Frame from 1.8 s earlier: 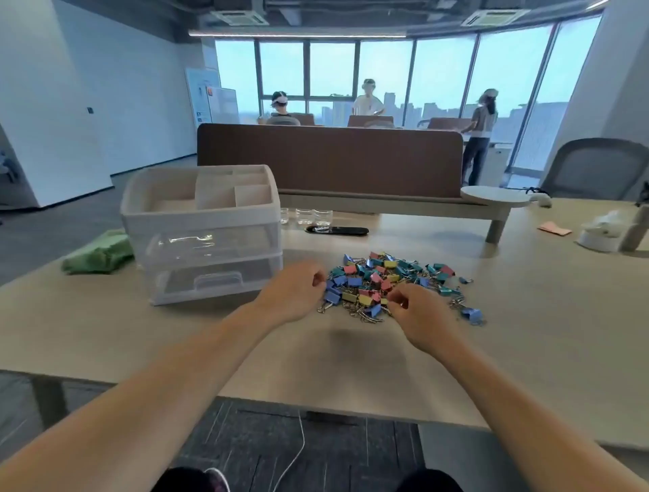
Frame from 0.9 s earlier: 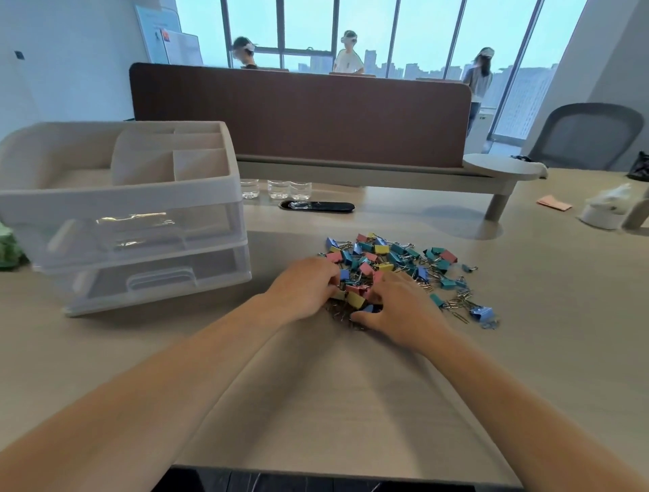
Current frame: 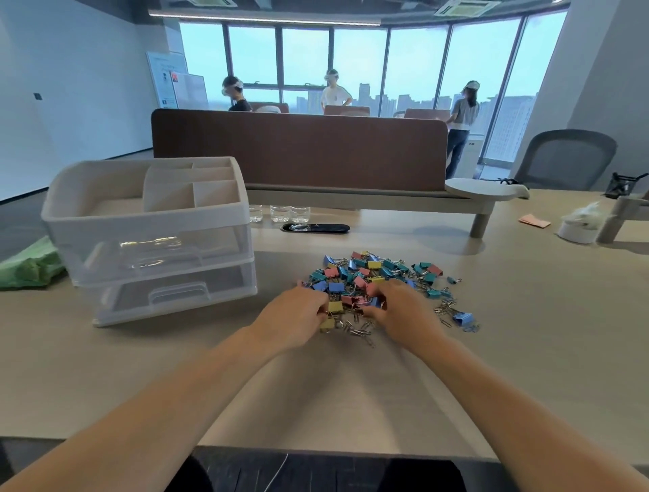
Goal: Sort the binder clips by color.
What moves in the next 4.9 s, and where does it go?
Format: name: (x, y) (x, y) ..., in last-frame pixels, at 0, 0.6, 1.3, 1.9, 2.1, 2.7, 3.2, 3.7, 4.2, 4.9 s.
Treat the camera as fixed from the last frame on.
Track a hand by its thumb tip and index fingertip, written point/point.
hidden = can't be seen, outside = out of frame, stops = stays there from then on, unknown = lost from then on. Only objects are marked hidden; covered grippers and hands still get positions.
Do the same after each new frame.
yellow binder clip: (328, 324) (315, 341) (241, 360) stops
blue binder clip: (375, 301) (355, 338) (267, 366) stops
yellow binder clip: (335, 306) (335, 306) (331, 306) (329, 306) (331, 295) (308, 333) (286, 350) stops
blue binder clip: hidden hidden (310, 309) (316, 303) (313, 302) (283, 332) (262, 347) stops
blue binder clip: hidden hidden hidden hidden hidden (308, 297) (308, 297) (305, 292) (287, 300) (270, 331)
blue binder clip: hidden hidden hidden hidden hidden hidden hidden hidden (314, 290) (289, 340)
left hand: (325, 308)/(321, 314) (309, 331)/(313, 333) (291, 304)/(279, 310) (313, 304)/(304, 299) (307, 307)/(299, 307) (279, 335)/(271, 339) (279, 305)/(272, 316) (294, 297)/(295, 302) (270, 292)/(273, 293) (251, 311)/(263, 320)
right hand: (361, 305)/(371, 295) (341, 345)/(353, 334) (324, 299)/(321, 296) (337, 301)/(334, 302) (331, 293)/(332, 289) (309, 330)/(307, 326) (312, 296)/(315, 299) (314, 295)/(317, 290) (310, 292)/(316, 290) (300, 329)/(284, 331)

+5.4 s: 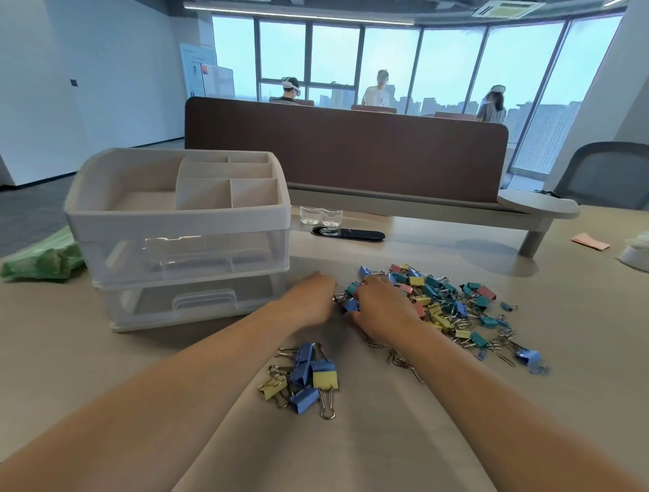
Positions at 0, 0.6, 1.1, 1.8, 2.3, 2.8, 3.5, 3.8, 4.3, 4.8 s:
blue binder clip: (351, 304) (354, 295) (321, 362) hidden hidden hidden hidden hidden hidden hidden
pink binder clip: (336, 297) (323, 304) hidden hidden hidden hidden hidden hidden (302, 345) (302, 345)
bunch of silver paper clips: (402, 361) (402, 361) (402, 361) (402, 361) (400, 357) (390, 358) (391, 361) (397, 360) (412, 366) (420, 378)
left hand: (329, 300)/(327, 294) (309, 306)/(312, 314) (311, 334)/(303, 353) (369, 337)/(375, 339) (387, 350)/(398, 352) (344, 334)/(352, 346) (361, 335)/(379, 333) (356, 339)/(372, 340) (380, 362)/(405, 356) (400, 359)/(412, 363)
right hand: (351, 309)/(360, 299) (342, 299)/(354, 289) (324, 350)/(338, 365) (419, 356)/(418, 351) (419, 366)/(408, 362) (412, 361)/(401, 363) (419, 362)/(397, 351) (429, 353)/(406, 349) (439, 362)/(423, 364) (462, 347)/(445, 342)

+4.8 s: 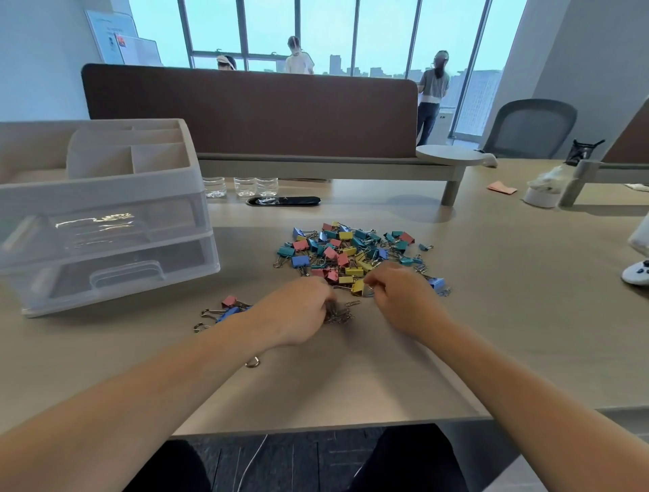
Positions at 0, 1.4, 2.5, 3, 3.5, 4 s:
pink binder clip: hidden (334, 273) (340, 252) (388, 284) (445, 323) (445, 318)
pink binder clip: hidden hidden (345, 258) (436, 314) (454, 320) (455, 318)
yellow binder clip: hidden (349, 280) hidden hidden (473, 323) (473, 324)
left hand: (320, 299)/(334, 302) (311, 252)/(324, 258) (345, 259)/(337, 256) (437, 311)/(430, 311) (448, 305)/(452, 288) (399, 277)/(388, 272)
right hand: (374, 281)/(363, 280) (362, 259)/(349, 266) (367, 244)/(366, 251) (459, 313)/(464, 317) (476, 302)/(469, 293) (424, 281)/(451, 289)

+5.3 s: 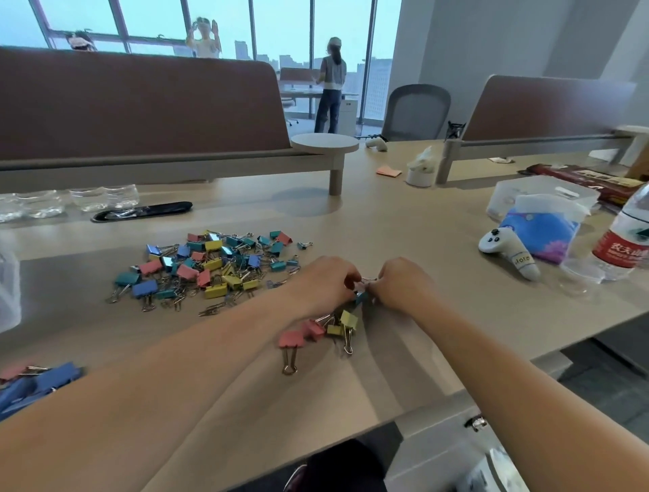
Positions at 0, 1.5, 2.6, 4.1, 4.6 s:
bunch of silver paper clips: hidden (153, 359) (156, 360) (150, 337) (81, 276)
left hand: (356, 291)/(361, 279) (132, 355)/(134, 356) (163, 363)/(151, 354) (159, 327)/(159, 335) (92, 286)/(96, 294)
right hand: (367, 286)/(382, 294) (201, 343)/(180, 342) (175, 361)/(182, 346) (175, 327)/(167, 334) (122, 286)/(116, 287)

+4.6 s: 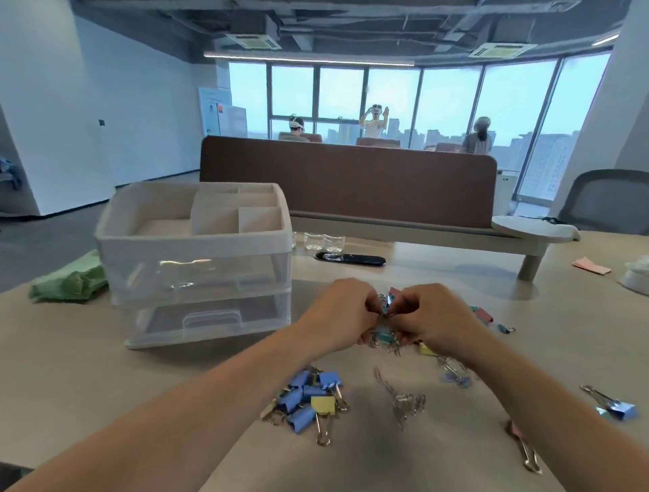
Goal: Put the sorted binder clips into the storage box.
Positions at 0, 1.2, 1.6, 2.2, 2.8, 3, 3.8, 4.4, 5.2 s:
bunch of silver paper clips: (385, 307) (257, 203) hidden hidden hidden hidden hidden hidden hidden
small bunch of silver paper clips: (406, 405) (406, 405) (406, 405) (401, 393) (397, 398) (401, 396) (391, 390) (400, 393) (401, 393)
left hand: (374, 314)/(375, 321) (245, 205)/(255, 207) (337, 273)/(336, 274) (377, 387)/(388, 381) (398, 413)/(390, 376) (400, 407)/(395, 388) (377, 379)/(391, 373) (392, 394)/(396, 383) (391, 389)/(390, 388)
right hand: (391, 320)/(388, 320) (275, 202)/(267, 206) (346, 274)/(343, 276) (420, 394)/(412, 383) (423, 402)/(410, 383) (414, 395)/(405, 381) (409, 393)/(401, 384) (411, 389)/(406, 387) (418, 391)/(411, 390)

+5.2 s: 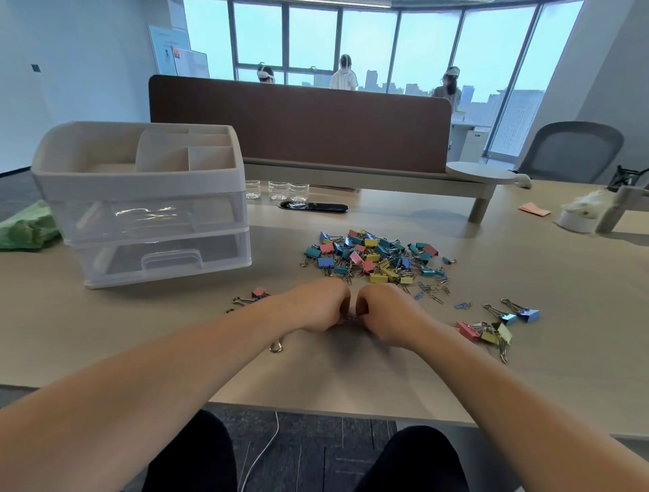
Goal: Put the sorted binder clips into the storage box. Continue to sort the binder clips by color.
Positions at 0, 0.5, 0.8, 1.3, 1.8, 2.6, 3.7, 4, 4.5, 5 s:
small bunch of silver paper clips: (352, 318) (338, 276) (265, 170) (199, 139) hidden hidden hidden hidden hidden hidden
yellow binder clip: (378, 278) (378, 278) (378, 278) (378, 278) (378, 278) (378, 278) (379, 272) (375, 279) (383, 333) (381, 347)
yellow binder clip: hidden hidden hidden hidden hidden (384, 265) (387, 266) (389, 259) (401, 329) (404, 338)
left hand: (341, 313)/(342, 313) (328, 275)/(325, 278) (259, 183)/(258, 188) (196, 155)/(200, 156) (196, 146)/(211, 153) (367, 265)/(368, 264) (378, 274)/(377, 272) (380, 277)/(381, 272) (394, 334)/(381, 326) (388, 294)/(385, 294)
right hand: (366, 314)/(361, 314) (351, 287)/(351, 288) (284, 191)/(288, 194) (224, 145)/(226, 150) (237, 148)/(228, 154) (392, 266)/(389, 268) (390, 270)/(384, 256) (387, 262)/(396, 253) (396, 336)/(398, 320) (412, 293)/(408, 288)

